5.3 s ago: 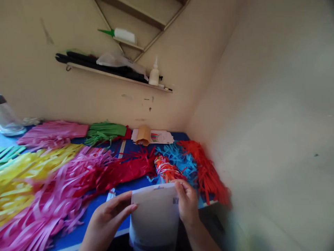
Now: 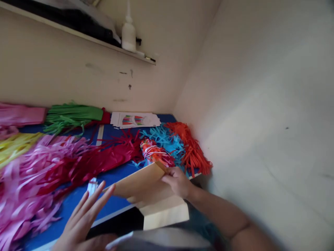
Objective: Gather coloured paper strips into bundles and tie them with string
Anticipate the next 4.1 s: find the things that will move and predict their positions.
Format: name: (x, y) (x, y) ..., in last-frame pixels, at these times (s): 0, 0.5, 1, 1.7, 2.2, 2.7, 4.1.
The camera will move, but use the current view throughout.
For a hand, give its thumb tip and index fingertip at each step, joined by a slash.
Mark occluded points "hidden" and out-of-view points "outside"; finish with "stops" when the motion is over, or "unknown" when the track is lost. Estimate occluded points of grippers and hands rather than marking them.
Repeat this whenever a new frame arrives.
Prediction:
white printed paper packet: hidden (155, 231) (157, 235) (161, 241) (154, 238) (146, 235) (144, 209)
brown paper envelope: (149, 194) (149, 207) (144, 221) (139, 219) (126, 221) (124, 217) (145, 177)
right hand: (157, 177)/(162, 184) (155, 196)/(146, 184) (143, 203)/(134, 203) (140, 209)/(131, 208) (135, 215)/(130, 213) (133, 197)/(137, 202) (149, 201)/(158, 193)

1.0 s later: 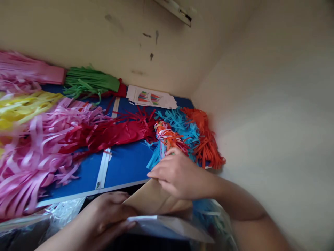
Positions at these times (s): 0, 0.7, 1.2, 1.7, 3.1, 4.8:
white printed paper packet: (169, 220) (172, 227) (166, 223) (160, 220) (156, 191) (129, 148)
brown paper envelope: (154, 200) (148, 197) (135, 197) (132, 193) (163, 159) (75, 122)
right hand: (157, 185)/(147, 182) (153, 190)/(144, 186) (149, 197)/(143, 193) (150, 180)/(151, 184) (163, 184)/(172, 179) (133, 180)/(130, 178)

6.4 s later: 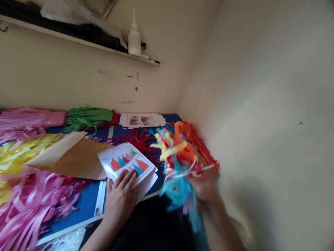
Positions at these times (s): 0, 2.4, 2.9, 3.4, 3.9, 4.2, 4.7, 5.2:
white printed paper packet: (128, 167) (157, 218) (124, 182) (133, 190) (139, 191) (138, 199) (136, 196) (136, 193)
tied multicoloured bundle of paper strips: (180, 167) hidden hidden (132, 177) (137, 179) (134, 181) (133, 183) (135, 179)
left hand: (133, 186)/(137, 175) (130, 203)/(134, 199) (104, 203)/(106, 194) unknown

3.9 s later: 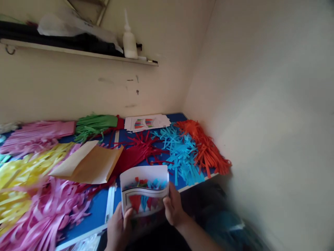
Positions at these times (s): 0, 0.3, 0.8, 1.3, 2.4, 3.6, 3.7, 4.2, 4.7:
white printed paper packet: (145, 197) (145, 206) (142, 203) (142, 199) (141, 200) (128, 208) (128, 209) (133, 211) (144, 207)
left hand: (130, 205)/(131, 205) (126, 202)/(130, 196) (122, 193)/(114, 189) (123, 187)/(123, 185) (135, 193)/(132, 184) (118, 199)/(115, 189) (117, 200)/(114, 189) (124, 197)/(128, 193) (143, 190)/(136, 186)
right hand: (166, 198)/(159, 182) (162, 184)/(162, 171) (159, 186)/(162, 175) (156, 180)/(155, 175) (152, 183)/(152, 176) (130, 196)/(129, 193) (129, 195)/(129, 192) (131, 197)/(131, 194) (148, 188)/(147, 185)

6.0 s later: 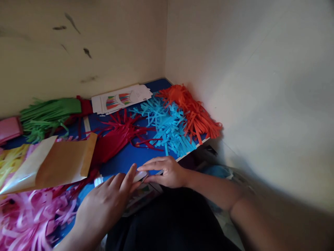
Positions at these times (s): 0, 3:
right hand: (142, 183)/(136, 172) (148, 200)/(142, 190)

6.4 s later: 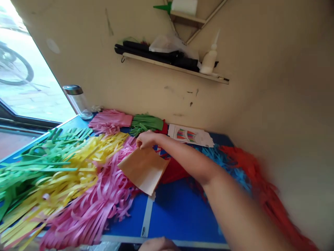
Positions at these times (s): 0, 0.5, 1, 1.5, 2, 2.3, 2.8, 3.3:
white printed paper packet: hidden hidden (205, 236) (201, 234) (199, 232) (198, 240) outside outside
brown paper envelope: (144, 169) (191, 213) (196, 218) (191, 215) (202, 211) (212, 216) outside (327, 240)
right hand: (143, 147)/(139, 148) (187, 185)/(182, 184) (200, 218)/(194, 214) (198, 215)/(192, 215) (216, 229)/(213, 217) (210, 240)/(241, 224) outside outside

